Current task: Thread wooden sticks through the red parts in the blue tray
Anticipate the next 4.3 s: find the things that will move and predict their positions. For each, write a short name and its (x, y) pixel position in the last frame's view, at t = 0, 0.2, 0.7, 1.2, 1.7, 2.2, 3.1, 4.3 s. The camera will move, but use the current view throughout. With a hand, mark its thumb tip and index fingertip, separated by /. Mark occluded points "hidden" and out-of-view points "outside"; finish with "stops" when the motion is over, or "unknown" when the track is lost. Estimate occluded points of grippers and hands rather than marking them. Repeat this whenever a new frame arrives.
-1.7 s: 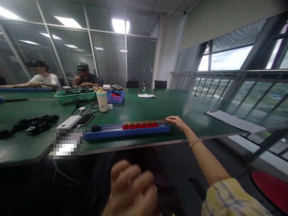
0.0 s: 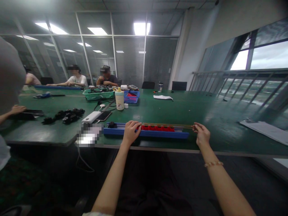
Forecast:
thin wooden stick: (167, 124) (169, 125) (171, 124) (174, 119) (174, 120) (172, 122) (170, 124) (170, 124)
right hand: (195, 125)/(195, 124) (196, 125)/(196, 124) (199, 124)/(200, 126) (202, 124)/(202, 126) (200, 124)/(200, 125) (195, 125)/(194, 126) (190, 130)/(188, 130) (192, 124)/(188, 123)

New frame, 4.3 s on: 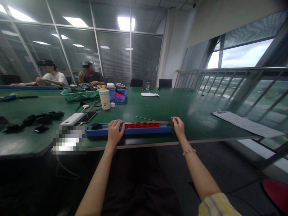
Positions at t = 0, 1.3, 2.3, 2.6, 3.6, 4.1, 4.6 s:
thin wooden stick: (149, 122) (151, 121) (153, 121) (158, 113) (155, 120) (155, 120) (149, 122)
right hand: (174, 119)/(171, 118) (178, 119)/(176, 117) (180, 119)/(179, 119) (183, 119)/(181, 120) (171, 121)/(172, 123) (170, 125)/(172, 126) (172, 125)/(173, 125)

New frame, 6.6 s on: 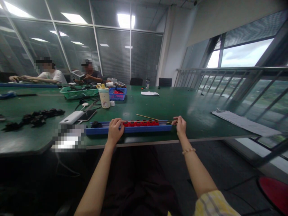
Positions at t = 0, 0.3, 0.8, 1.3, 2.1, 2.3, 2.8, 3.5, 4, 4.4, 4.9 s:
thin wooden stick: (149, 121) (148, 121) (148, 121) (156, 113) (157, 116) (156, 118) (155, 119) (155, 119) (156, 118) stops
right hand: (180, 116)/(174, 119) (170, 118)/(170, 121) (171, 118)/(170, 121) (178, 117)/(175, 121) (176, 118)/(174, 122) (174, 118)/(172, 122) (171, 123)/(172, 124) (172, 124)/(172, 124) stops

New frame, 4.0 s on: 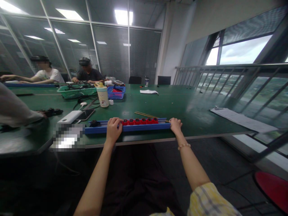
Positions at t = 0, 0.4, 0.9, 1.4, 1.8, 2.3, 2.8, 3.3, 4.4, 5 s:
thin wooden stick: (154, 118) (156, 117) (156, 116) (156, 113) (150, 111) (146, 118) stops
thin wooden stick: (155, 116) (156, 116) (156, 116) (157, 111) (151, 109) (148, 115) (147, 115) (146, 114) (147, 114) (150, 110)

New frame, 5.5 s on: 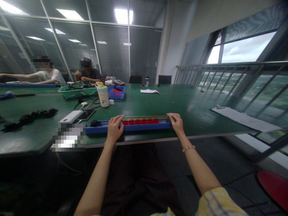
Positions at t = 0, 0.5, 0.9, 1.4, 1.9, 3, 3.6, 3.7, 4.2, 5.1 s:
thin wooden stick: (146, 116) (146, 117) (146, 117) (148, 117) (148, 117) (148, 117) (149, 117) (149, 117) (153, 117) (158, 114)
right hand: (170, 116)/(167, 117) (170, 116)/(167, 116) (171, 116)/(167, 114) (175, 114)/(172, 115) (175, 114)/(172, 117) (175, 115)/(174, 114) (174, 116)/(174, 114) (175, 115)/(175, 114) (180, 114)/(178, 115) (183, 116)/(182, 116)

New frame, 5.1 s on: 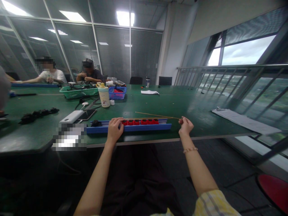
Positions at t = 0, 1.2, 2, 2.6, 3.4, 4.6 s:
thin wooden stick: (147, 119) (148, 119) (150, 118) (147, 118) (148, 118) (163, 115)
right hand: (184, 117)/(182, 117) (172, 121)/(172, 122) (178, 117)/(176, 114) (171, 117)/(170, 118) (173, 116)/(171, 118) (181, 117)/(179, 120)

